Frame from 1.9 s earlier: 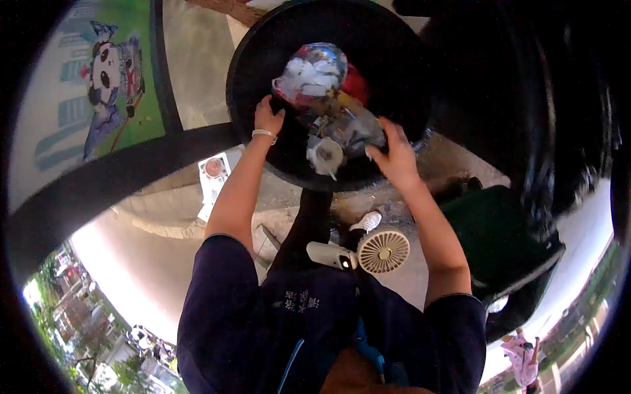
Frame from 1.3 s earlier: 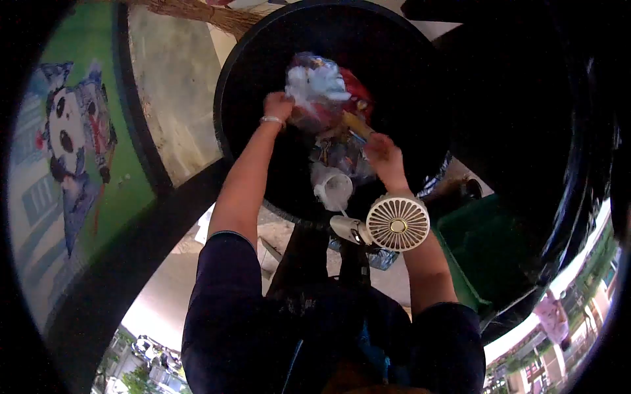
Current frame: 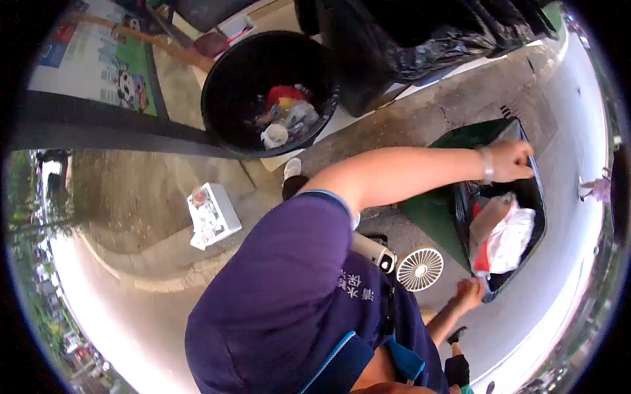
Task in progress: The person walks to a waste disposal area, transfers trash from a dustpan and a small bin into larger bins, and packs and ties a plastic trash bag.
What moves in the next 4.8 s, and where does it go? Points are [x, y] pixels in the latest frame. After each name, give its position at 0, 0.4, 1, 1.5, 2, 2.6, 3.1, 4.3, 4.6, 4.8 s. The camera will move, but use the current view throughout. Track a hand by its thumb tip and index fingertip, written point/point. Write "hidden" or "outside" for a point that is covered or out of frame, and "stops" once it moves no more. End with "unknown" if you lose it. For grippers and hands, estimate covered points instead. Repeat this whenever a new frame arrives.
red plastic trash bag: [283, 96] [283, 96] [277, 90] [276, 90] [265, 85] [238, 76] [228, 84] [607, 175] [568, 210] [563, 222]
left hand: [522, 174]/[523, 157] [262, 122]/[255, 114] [231, 114]/[229, 110] [230, 113]/[229, 109] [232, 120]/[231, 115] [229, 130]/[225, 124] [217, 107]/[214, 97] unknown
right hand: [474, 279]/[478, 276] [342, 117]/[345, 109] [283, 95]/[289, 85] [278, 93]/[279, 83] [265, 90]/[264, 88] [244, 56]/[244, 51] [231, 55]/[235, 48] unknown

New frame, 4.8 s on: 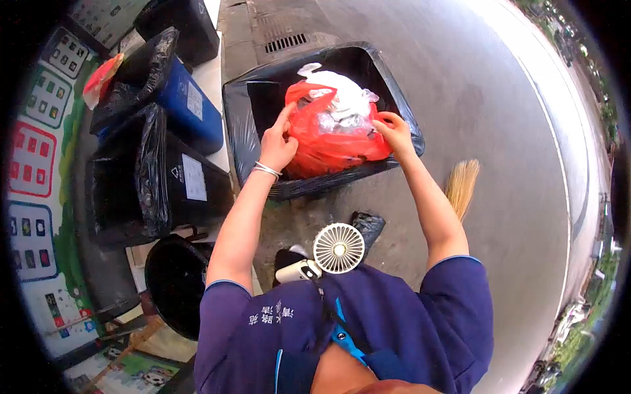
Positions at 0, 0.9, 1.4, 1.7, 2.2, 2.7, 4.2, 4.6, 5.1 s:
red plastic trash bag: [333, 128] [359, 187] [358, 186] [366, 181] [366, 180] [346, 184] [377, 175] [374, 182] [375, 184]
left hand: [291, 136]/[298, 119] [335, 175]/[338, 176] [344, 186]/[342, 177] [376, 188]/[368, 181] [376, 184]/[364, 178] [341, 191]/[325, 187] [371, 167]/[369, 167] [369, 170]/[368, 167] [363, 170]/[364, 173]
right hand: [373, 123]/[378, 116] [386, 141]/[384, 143] [378, 181]/[370, 169] [370, 179]/[364, 169] [364, 170]/[356, 165] [332, 187]/[323, 180] [363, 156]/[357, 154] [369, 177]/[356, 159] [362, 186]/[352, 166]

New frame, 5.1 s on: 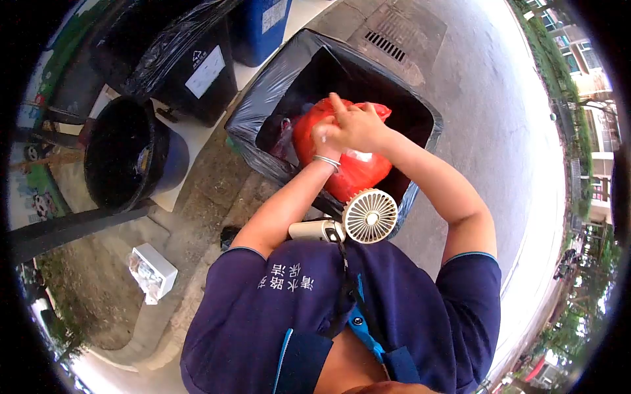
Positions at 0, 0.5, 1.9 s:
red plastic trash bag: [343, 148] [343, 146] [326, 133]
left hand: [345, 118]/[342, 125] [355, 137]/[349, 131] [189, 177]/[179, 169]
right hand: [322, 124]/[337, 97] [350, 125]/[358, 115] [377, 117]/[374, 119]

